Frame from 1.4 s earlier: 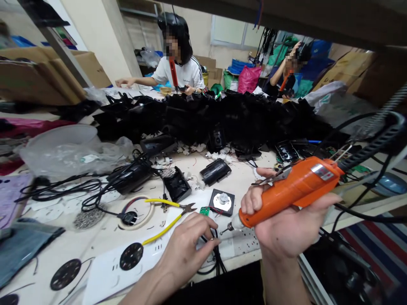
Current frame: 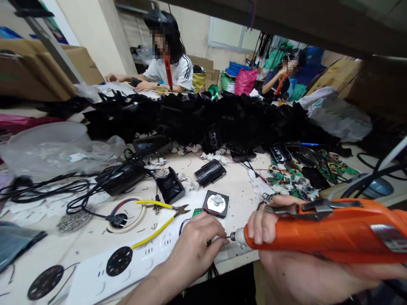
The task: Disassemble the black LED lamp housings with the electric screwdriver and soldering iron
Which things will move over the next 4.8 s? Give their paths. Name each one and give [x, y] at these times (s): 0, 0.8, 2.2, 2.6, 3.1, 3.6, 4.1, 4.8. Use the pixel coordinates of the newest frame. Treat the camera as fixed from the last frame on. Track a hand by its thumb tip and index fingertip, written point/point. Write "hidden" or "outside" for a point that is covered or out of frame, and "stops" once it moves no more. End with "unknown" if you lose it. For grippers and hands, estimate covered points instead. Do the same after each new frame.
orange electric screwdriver: [328, 233] [268, 169] [254, 176] [253, 162] [268, 157] stops
round white LED module: [216, 202] [216, 202] [217, 203] [218, 203] [218, 201] [210, 189] [208, 189] [206, 189]
left hand: [224, 236]/[227, 241] [231, 227]/[227, 234] [219, 206]/[222, 198] [218, 204]/[222, 197] [220, 203]/[223, 197] [209, 190]/[209, 183] [208, 191]/[209, 181] [205, 191]/[207, 180]
right hand: outside/[279, 201] [301, 160]/[265, 156] [231, 180]/[237, 177] [229, 170]/[239, 166] [221, 219]/[224, 193] [221, 210]/[223, 191] [208, 198]/[212, 187] [206, 199]/[209, 186]

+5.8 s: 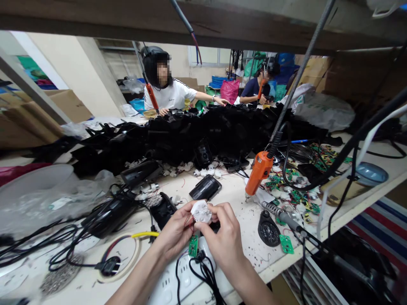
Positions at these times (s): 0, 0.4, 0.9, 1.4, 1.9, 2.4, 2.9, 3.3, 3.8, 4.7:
round white LED module: [202, 212] [205, 213] [216, 217] stops
left hand: [201, 216]/[203, 204] [206, 213]/[208, 206] [217, 219]/[218, 211] [215, 217]/[220, 210] [214, 213]/[219, 205] [212, 219]/[219, 208] [198, 220]/[212, 199] [196, 230]/[208, 212] [207, 232]/[211, 209] [206, 233]/[210, 210]
right hand: [202, 222]/[205, 211] [207, 224]/[207, 211] [222, 227]/[219, 213] [223, 225]/[223, 217] [218, 223]/[219, 219] [222, 231]/[221, 214] [217, 226]/[217, 214] [216, 225]/[220, 223] [215, 229]/[215, 226] [219, 227]/[220, 224]

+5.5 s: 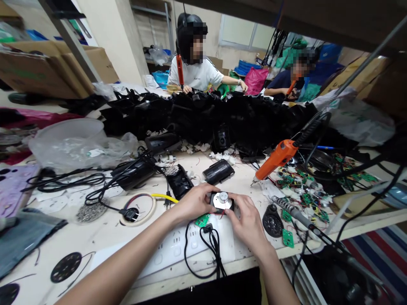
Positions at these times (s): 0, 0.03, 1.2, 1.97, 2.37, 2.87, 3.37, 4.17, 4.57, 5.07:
orange electric screwdriver: [276, 159] [276, 159] [288, 174] [304, 191] [300, 194] [283, 201] [268, 208] [345, 270] [348, 267] [323, 187]
left hand: [215, 210]/[220, 193] [215, 210]/[220, 193] [229, 208]/[232, 197] [227, 222]/[230, 220] [198, 211]/[195, 214] [89, 228]/[92, 227] [86, 211]/[84, 217] [222, 230]/[218, 246] [226, 226]/[220, 243] [215, 203]/[214, 195]
right hand: [230, 209]/[226, 198] [230, 209]/[226, 198] [259, 169]/[269, 162] [268, 179]/[280, 168] [273, 179]/[288, 172] unknown

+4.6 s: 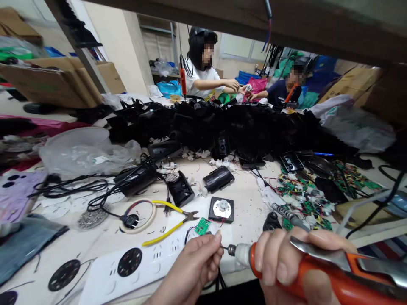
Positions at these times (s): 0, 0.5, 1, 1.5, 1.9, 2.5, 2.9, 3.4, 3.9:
orange electric screwdriver: [334, 271] [314, 194] [266, 172] [237, 172] [240, 173] [266, 177] [278, 180] [266, 180] [265, 182]
left hand: [224, 233]/[219, 252] [214, 210]/[213, 202] [226, 213]/[229, 204] [223, 210]/[229, 203] [222, 211]/[226, 195] [225, 211]/[226, 203] [224, 210]/[227, 207] [221, 213]/[226, 209] [222, 215]/[224, 210]
right hand: [330, 288]/[319, 240] [316, 211]/[283, 178] [294, 178]/[247, 161] [256, 178]/[220, 169] [258, 176]/[224, 164] [288, 186]/[243, 164] [306, 194]/[255, 168] [280, 187]/[241, 170] [290, 194]/[242, 168]

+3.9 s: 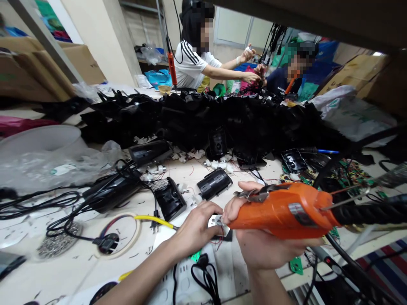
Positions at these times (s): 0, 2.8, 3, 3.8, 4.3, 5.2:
orange electric screwdriver: [281, 211] [201, 195] [206, 196] [209, 198] [208, 197] [216, 194]
right hand: [324, 240]/[245, 186] [216, 202]/[183, 204] [220, 202]/[186, 203] [224, 206]/[185, 196] [228, 205]/[186, 196] [236, 197]/[194, 195]

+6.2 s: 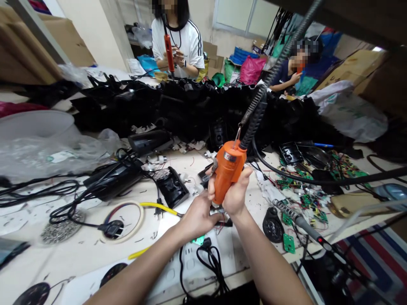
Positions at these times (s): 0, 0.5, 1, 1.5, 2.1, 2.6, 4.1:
orange electric screwdriver: [228, 171] [278, 183] [264, 190] [260, 189] [261, 186] [273, 204] [271, 188]
round white LED module: [217, 211] [221, 210] [221, 211] [220, 210] [222, 211] [223, 209] [200, 199]
left hand: [220, 214]/[224, 200] [224, 215]/[228, 206] [224, 216]/[228, 208] [224, 214]/[226, 209] [225, 215]/[227, 208] [223, 213]/[225, 210] [198, 204]/[200, 178]
right hand: [247, 168]/[210, 185] [318, 192]/[238, 179] [296, 202]/[239, 186] [290, 198]/[236, 185] [292, 195]/[235, 183] [306, 213]/[243, 191] [289, 193]/[253, 188]

